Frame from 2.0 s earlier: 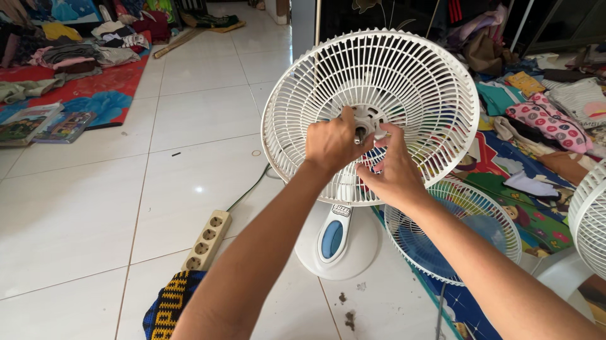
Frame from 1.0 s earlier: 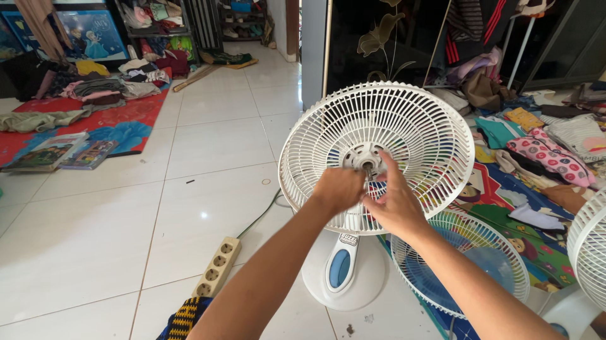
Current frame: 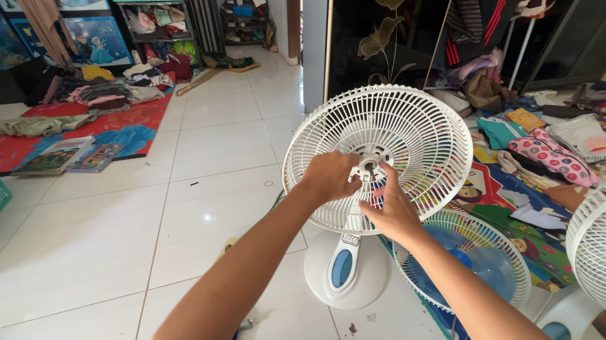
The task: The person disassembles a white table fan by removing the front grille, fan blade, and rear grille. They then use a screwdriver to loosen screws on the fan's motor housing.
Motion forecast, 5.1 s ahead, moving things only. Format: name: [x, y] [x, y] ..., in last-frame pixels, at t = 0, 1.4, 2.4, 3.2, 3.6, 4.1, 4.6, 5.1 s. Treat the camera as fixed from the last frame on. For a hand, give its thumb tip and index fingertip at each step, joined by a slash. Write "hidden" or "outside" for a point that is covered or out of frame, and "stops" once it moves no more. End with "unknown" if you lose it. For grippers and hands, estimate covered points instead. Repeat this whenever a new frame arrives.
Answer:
left hand: [354, 181]/[350, 168] [354, 174]/[357, 161] [357, 191]/[353, 166] [354, 210]/[353, 186] [357, 211]/[356, 192] [346, 202]/[345, 180] [352, 200]/[349, 189] [351, 198]/[346, 187]
right hand: [360, 203]/[383, 161] [364, 206]/[384, 166] [373, 207]/[394, 167] [374, 214]/[391, 168] stops

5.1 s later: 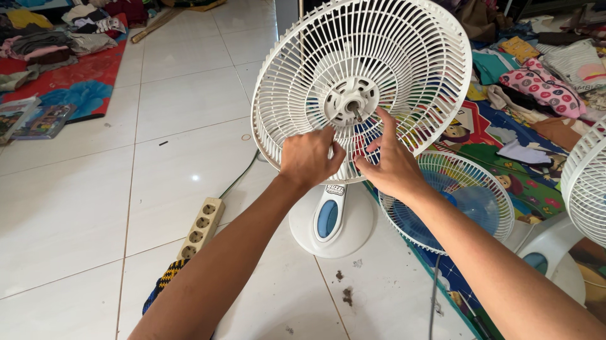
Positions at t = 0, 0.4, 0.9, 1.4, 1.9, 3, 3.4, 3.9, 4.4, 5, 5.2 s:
white plastic lock nut: [353, 106] [356, 108] [357, 109] [357, 111] [370, 134] [380, 246] [383, 237] [385, 237] [383, 248] stops
left hand: [335, 146]/[330, 135] [340, 152]/[331, 149] [345, 141]/[341, 101] [352, 119]/[342, 112] [360, 140]/[350, 139] [373, 252]/[371, 247] [376, 257]/[374, 242] [378, 262]/[373, 231] [368, 222]/[370, 212] [277, 129]/[257, 97] [275, 140]/[239, 101]
right hand: [359, 162]/[383, 109] [357, 161]/[382, 108] [352, 157]/[377, 103] [351, 153]/[372, 111] [380, 139]/[381, 142] [388, 258]/[388, 246] [389, 260]/[391, 247] [385, 262]/[384, 244] [383, 219]/[391, 223] [453, 103]/[476, 106] [453, 112]/[486, 90]

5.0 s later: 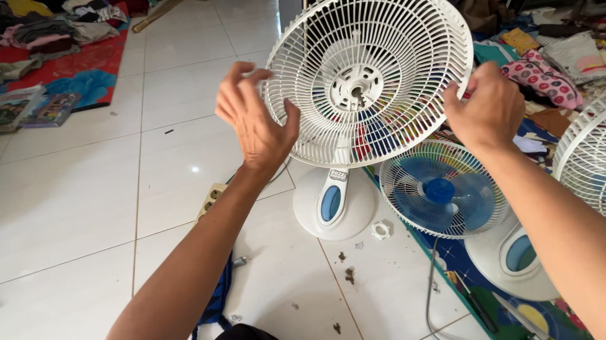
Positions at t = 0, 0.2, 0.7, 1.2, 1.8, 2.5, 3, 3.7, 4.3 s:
white rear fan grille: [364, 83] [364, 81] [367, 104] [401, 151] [426, 199] [440, 191] [450, 176] [454, 184] [454, 184]
white plastic lock nut: [381, 229] [381, 229] [381, 229] hidden hidden hidden [390, 226] [430, 192] hidden
white fan stand with motor housing: [341, 161] [341, 161] [341, 161] [341, 161] [341, 161] [341, 161] [341, 161] [341, 161] [344, 146]
left hand: [285, 106]/[268, 74] [282, 119]/[248, 80] [280, 139]/[271, 124] [302, 194]/[298, 175] [357, 201]/[348, 200] [379, 192]/[379, 204] [391, 238]/[393, 213] [434, 206]/[430, 176] [348, 155]/[341, 149]
right hand: [450, 84]/[472, 87] [451, 93]/[482, 72] [479, 104]/[485, 103] [552, 140]/[560, 137] [517, 219]/[545, 193] [491, 241]/[505, 236] [484, 216]/[502, 215] [462, 214]/[505, 204] [388, 180]/[391, 181]

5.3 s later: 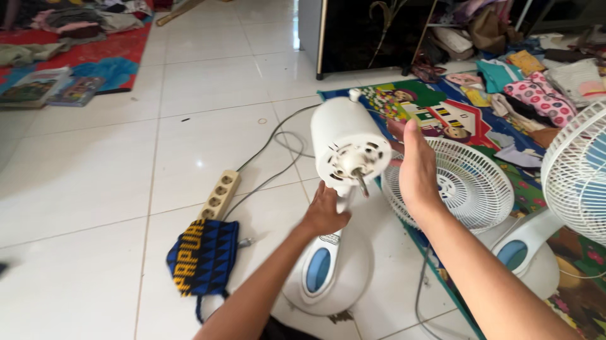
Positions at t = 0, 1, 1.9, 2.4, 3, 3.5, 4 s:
left hand: [347, 207]/[339, 184] [336, 116]/[318, 107] [339, 170]/[339, 113] [327, 178]/[329, 117] [336, 175]/[334, 117] stops
right hand: [412, 127]/[394, 122] [419, 106]/[363, 105] [368, 152]/[376, 117] [373, 152]/[374, 123] [349, 161]/[371, 118] [352, 161]/[370, 118] [364, 161]/[375, 119]

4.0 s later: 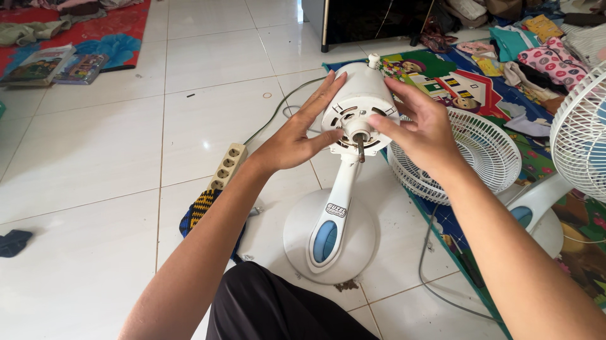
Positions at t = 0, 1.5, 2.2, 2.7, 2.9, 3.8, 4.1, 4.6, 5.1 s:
black-handled screwdriver: hidden [467, 241] [473, 249] [463, 218] [450, 204] [462, 193] [455, 195] [429, 193] [421, 187]
left hand: [343, 137]/[345, 76] [386, 234]/[385, 236] [458, 244]/[453, 239] [458, 210]/[466, 215] [440, 179]/[450, 181] [396, 194]/[414, 186] [392, 199]/[410, 190] [387, 193]/[406, 184] [383, 184]/[388, 170]
right hand: [374, 121]/[385, 80] [467, 191]/[464, 197] [473, 263]/[479, 256] [457, 234]/[458, 227] [445, 224]/[445, 220] [468, 203]/[465, 179] [470, 200]/[463, 181] [452, 197]/[440, 177] [425, 191]/[428, 174]

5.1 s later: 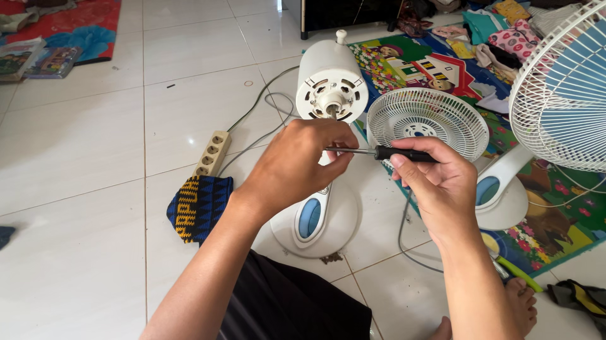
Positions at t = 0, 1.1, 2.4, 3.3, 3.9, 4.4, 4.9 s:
black-handled screwdriver: [383, 153] [378, 163] [338, 120] [339, 123] [337, 122] [346, 118] [354, 109]
left hand: [350, 155]/[355, 141] [353, 164]/[359, 157] [324, 52]/[349, 48] [330, 64]/[348, 47] [330, 63]/[348, 48] [336, 68]/[347, 54] [340, 62]/[348, 51]
right hand: [393, 162]/[395, 145] [388, 169]/[388, 153] [346, 131]/[358, 117] [346, 136]/[356, 120] [343, 134]/[356, 118] [349, 127]/[361, 134] [356, 121]/[379, 128]

